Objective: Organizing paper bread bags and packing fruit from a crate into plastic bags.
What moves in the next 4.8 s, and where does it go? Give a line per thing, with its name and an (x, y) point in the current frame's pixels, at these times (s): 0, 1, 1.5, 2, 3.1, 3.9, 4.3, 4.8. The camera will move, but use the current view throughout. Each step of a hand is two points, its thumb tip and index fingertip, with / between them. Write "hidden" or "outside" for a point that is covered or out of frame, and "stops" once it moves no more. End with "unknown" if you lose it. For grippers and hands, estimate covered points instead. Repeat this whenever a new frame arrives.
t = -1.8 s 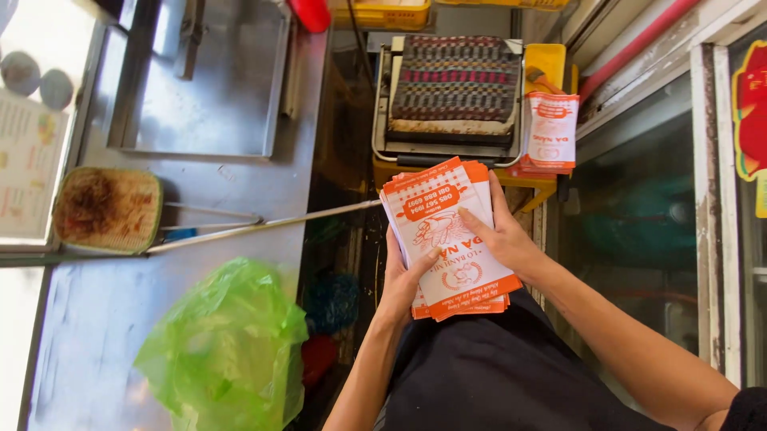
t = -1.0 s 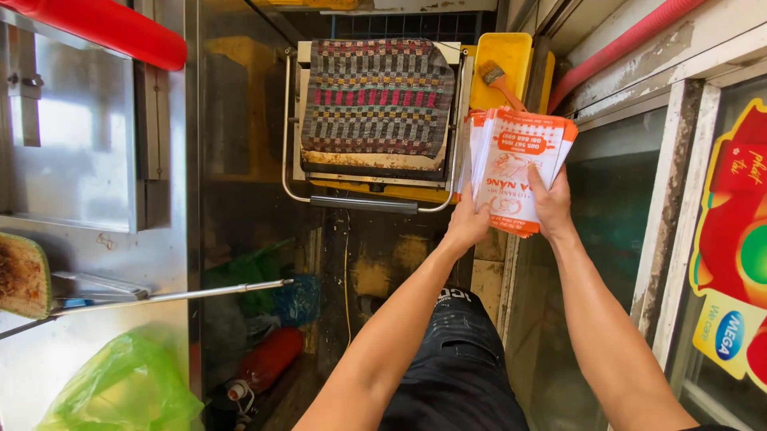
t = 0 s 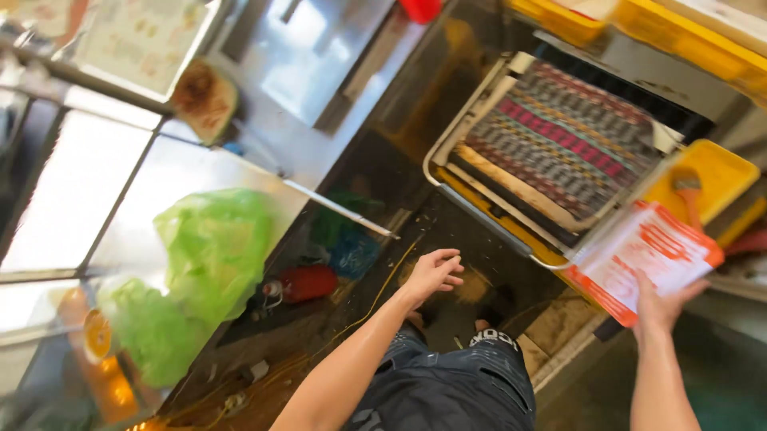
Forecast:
metal tongs: (255, 146) (255, 136) (601, 229) (642, 252) hidden hidden hidden hidden
crumpled bright green plastic bag: (218, 249) (218, 249) (218, 249) (218, 249) (219, 239) outside outside outside
translucent green plastic bag: (150, 332) (150, 332) (150, 332) (150, 332) (101, 362) outside outside outside
left hand: (453, 259)/(454, 253) (275, 148)/(276, 157) (551, 290)/(552, 282) (441, 278)/(445, 265) (187, 340)/(188, 339) outside outside outside
right hand: (635, 275)/(701, 279) (661, 301)/(715, 325) (568, 262)/(567, 241) (612, 267)/(663, 268) (233, 276)/(209, 222) outside outside outside

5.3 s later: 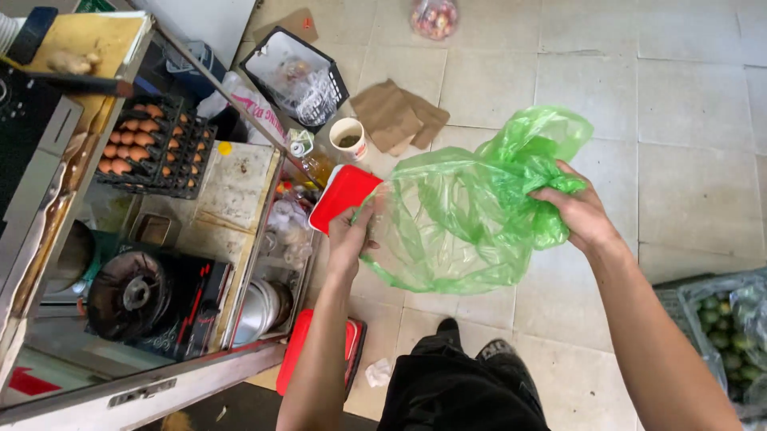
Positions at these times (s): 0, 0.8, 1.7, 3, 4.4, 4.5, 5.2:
crumpled bright green plastic bag: (537, 168) outside outside (369, 74) (370, 82) stops
translucent green plastic bag: (441, 223) outside outside outside (358, 10) (357, 9) outside
handful of small wrapped yellow and reddish fruit: hidden hidden hidden hidden (311, 96) (311, 93) (364, 48)
left hand: (374, 205)/(378, 216) (388, 17)/(354, 33) outside outside (362, 23)/(384, 26) (360, 23)/(382, 27) outside/(352, 18)
right hand: (533, 194)/(528, 164) outside outside (363, 62)/(361, 78) (315, 96)/(312, 108) (314, 94)/(310, 106) (368, 50)/(377, 64)

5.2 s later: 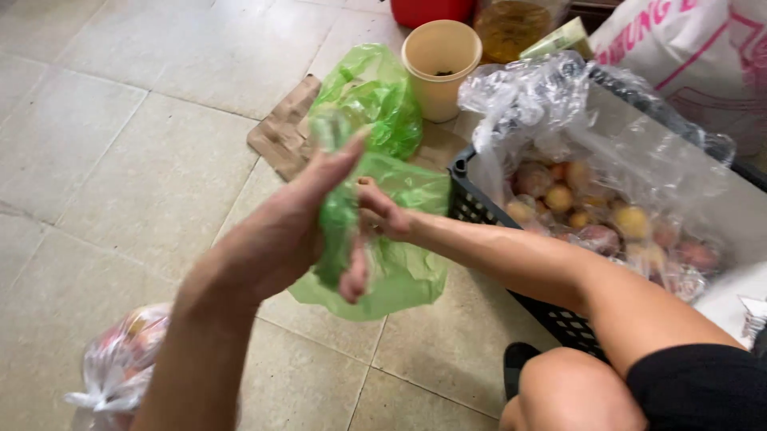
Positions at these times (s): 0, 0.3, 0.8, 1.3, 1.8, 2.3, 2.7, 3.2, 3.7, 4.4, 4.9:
translucent green plastic bag: (372, 239) (343, 184) (360, 198) (360, 201) (351, 207) (348, 213) (345, 214) (344, 210) (332, 208) (364, 224) (355, 225)
handful of small wrapped yellow and reddish fruit: (369, 215) (392, 217) (404, 250) stops
handful of wrapped red and brownish fruit: hidden hidden hidden hidden hidden hidden hidden (547, 184) (557, 196) (378, 257) (363, 255)
left hand: (352, 149)/(357, 133) (264, 106)/(282, 114) (321, 143)/(302, 132) (316, 151)/(289, 142) (311, 162)/(307, 178) (303, 172)/(315, 193) (292, 172)/(306, 184) (295, 172)/(306, 177) (280, 168)/(295, 167) (376, 196)/(364, 185) (310, 159)/(322, 176)
right hand: (357, 203)/(344, 180) (385, 226)/(389, 190) (542, 176)/(580, 170) (523, 187)/(570, 150) (524, 197)/(568, 164) (519, 191)/(550, 177) (529, 195)/(565, 161) (534, 199)/(544, 174) (545, 189)/(558, 183) (349, 235)/(347, 238) (448, 179)/(449, 196)

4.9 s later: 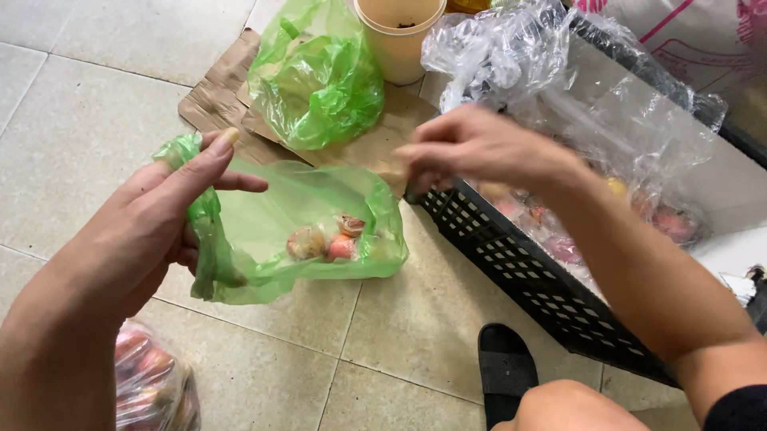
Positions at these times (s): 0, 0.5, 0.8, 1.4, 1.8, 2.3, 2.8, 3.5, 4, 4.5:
translucent green plastic bag: (294, 227) (305, 228) (302, 224) (291, 257) (302, 252) (282, 264) (294, 232) (299, 224) (297, 229) (289, 228)
handful of wrapped yellow-orange fruit: hidden hidden hidden (514, 176) (402, 168) (316, 243) (318, 217) stops
pair of wrapped red-orange fruit: hidden hidden hidden hidden hidden hidden hidden hidden (498, 145) (562, 162)
left hand: (214, 147)/(246, 165) (226, 168)/(244, 203) (239, 170)/(254, 203) (215, 163)/(243, 200) (262, 146)/(256, 167) (196, 150)/(219, 143) (206, 166)/(183, 153) (226, 173)/(206, 148) (233, 173)/(230, 162) (233, 169)/(228, 168)
right hand: (410, 159)/(413, 178) (510, 132)/(528, 114) (492, 179)/(488, 160) (518, 184)/(520, 168) (412, 165)/(390, 166) (302, 249)/(296, 236) (514, 162)/(513, 151) (478, 148)/(481, 144) (472, 150)/(487, 141) (556, 167)/(536, 137)

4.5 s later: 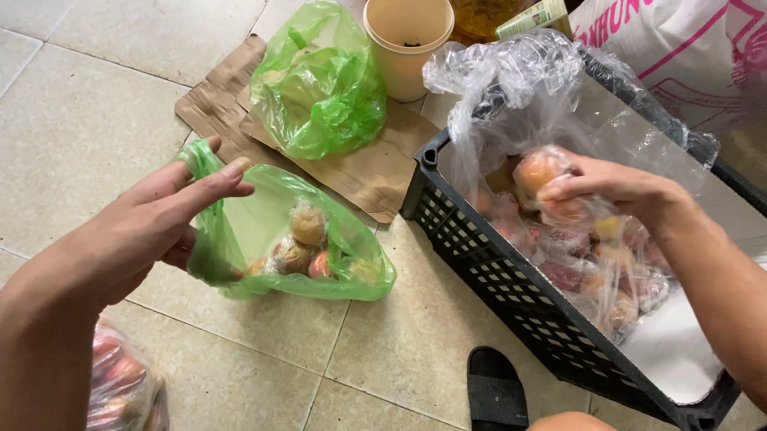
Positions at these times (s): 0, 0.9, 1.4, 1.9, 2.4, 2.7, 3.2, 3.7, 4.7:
translucent green plastic bag: (285, 233) (296, 240) (302, 231) (297, 244) (300, 253) (299, 248) (291, 254) (302, 257) (275, 268)
pair of wrapped red-orange fruit: (554, 188) (271, 246) stops
handful of wrapped yellow fruit: hidden hidden (527, 187) (537, 185) (294, 240) (274, 240) (310, 259) stops
left hand: (235, 169)/(226, 169) (232, 172)/(212, 152) (236, 165)/(241, 165) (232, 182)/(238, 182) (256, 179)/(256, 177) (246, 195)/(226, 170) (223, 223)/(191, 192) (171, 278)/(191, 264) (225, 268)/(167, 228)
right hand: (549, 192)/(530, 162) (431, 183)/(414, 181) (493, 208)/(504, 192) (518, 197)/(514, 177) (278, 259)/(269, 249) (267, 278)/(250, 228) (506, 204)/(503, 197) (485, 255)/(475, 213) unknown

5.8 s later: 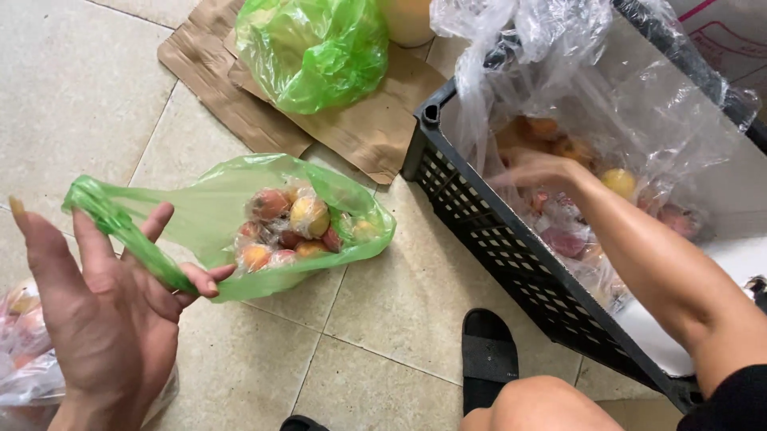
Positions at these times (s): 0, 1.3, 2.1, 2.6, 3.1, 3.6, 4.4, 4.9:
translucent green plastic bag: (264, 227) (261, 240) (262, 244) (287, 238) (283, 237) stops
pair of wrapped orange fruit: hidden (569, 141) (264, 237) stops
wrapped purple-red fruit: hidden hidden hidden (570, 219) (569, 223) (524, 191) (514, 200) (505, 187)
left hand: (17, 230)/(81, 188) (51, 232)/(118, 201) (120, 234)/(150, 204) (143, 218)/(154, 207) (132, 216)/(171, 200) (141, 219)/(168, 203) (165, 210)/(159, 185) (165, 222)/(162, 191)
right hand: (486, 189)/(492, 167) (543, 147)/(539, 123) (288, 232)/(281, 226) (511, 199)/(524, 187) (564, 259)/(554, 214) (529, 209)/(530, 207) (481, 180)/(496, 217) (498, 180)/(506, 206)

